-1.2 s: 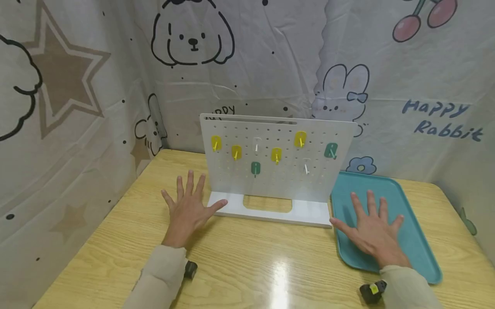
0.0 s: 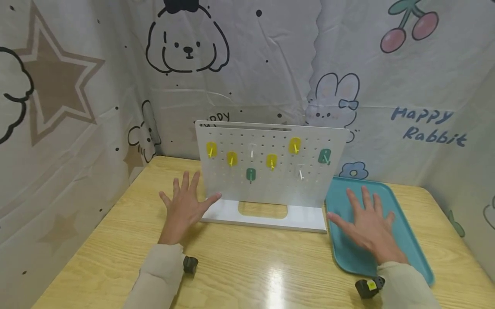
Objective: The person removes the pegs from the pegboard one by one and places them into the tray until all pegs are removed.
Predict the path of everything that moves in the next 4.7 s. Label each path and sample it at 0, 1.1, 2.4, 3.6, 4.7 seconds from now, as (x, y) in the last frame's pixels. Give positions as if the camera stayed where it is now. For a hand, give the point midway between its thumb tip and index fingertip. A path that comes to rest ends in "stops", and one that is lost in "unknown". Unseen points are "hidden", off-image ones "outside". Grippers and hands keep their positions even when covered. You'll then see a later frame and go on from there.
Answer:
green peg hook: (325, 156) (325, 156) (325, 156) (324, 156) (352, 176)
left hand: (209, 181) (208, 165) (209, 169) stops
right hand: (336, 199) (335, 185) (332, 173) (324, 162) (351, 180)

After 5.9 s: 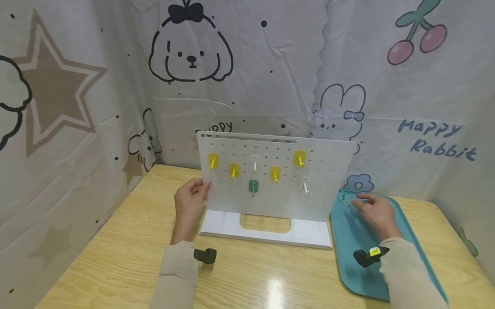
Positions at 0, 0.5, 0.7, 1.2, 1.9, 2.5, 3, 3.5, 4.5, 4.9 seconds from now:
white translucent peg hook: (306, 185) (306, 185) (306, 185) (306, 185) (305, 186) (306, 185) (336, 185) (357, 190) (356, 202) (348, 196)
right hand: (352, 197) (351, 188) (345, 187) (319, 192) (303, 193) (306, 191) (334, 193) (357, 196) (357, 205) (358, 198)

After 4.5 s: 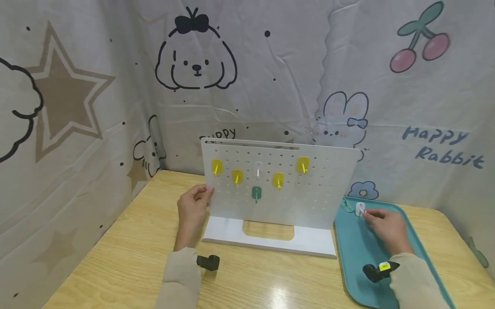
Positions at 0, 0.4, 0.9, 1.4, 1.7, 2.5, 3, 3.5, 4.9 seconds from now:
white translucent peg hook: (360, 209) (352, 202) stops
yellow peg hook: (303, 165) (303, 165) (303, 165) (303, 165) (303, 165) (303, 165) (303, 164) (307, 165) (366, 198)
right hand: (362, 212) (363, 205) (355, 193) (336, 186) (321, 179) (302, 173) (302, 174) (307, 175) (365, 201)

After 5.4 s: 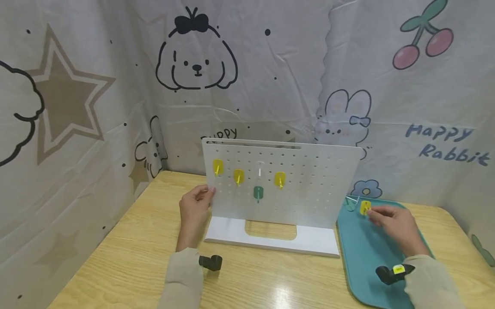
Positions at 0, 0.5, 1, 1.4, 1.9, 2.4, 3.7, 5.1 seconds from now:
right hand: (363, 209) (365, 209) (362, 204) (356, 202) (332, 200) (314, 197) (279, 190) (282, 189)

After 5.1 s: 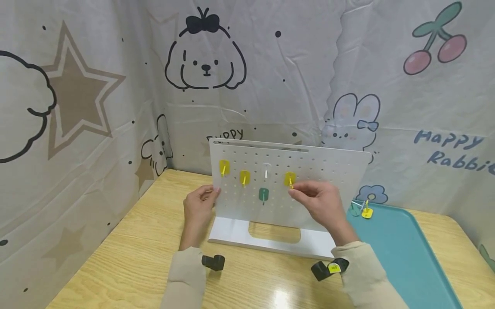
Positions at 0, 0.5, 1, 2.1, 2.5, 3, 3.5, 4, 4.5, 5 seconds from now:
yellow peg hook: (290, 179) (313, 190) (344, 200) (363, 216) (361, 219) stops
right hand: (289, 191) (311, 200) (342, 211) (360, 219) (360, 223) (363, 216) (351, 207) (328, 204) (305, 205) (286, 206)

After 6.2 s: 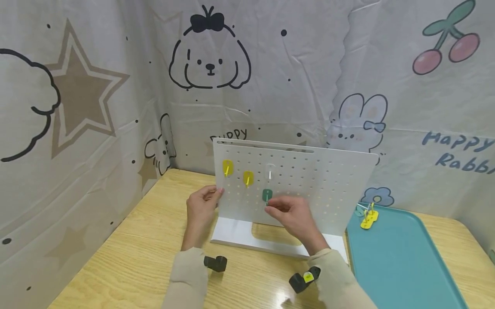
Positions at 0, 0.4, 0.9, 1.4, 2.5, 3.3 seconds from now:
green peg hook: (267, 195) (267, 195) (271, 195) (298, 202) (372, 213) (378, 221)
right hand: (265, 206) (264, 206) (269, 206) (296, 213) (369, 222) (375, 222)

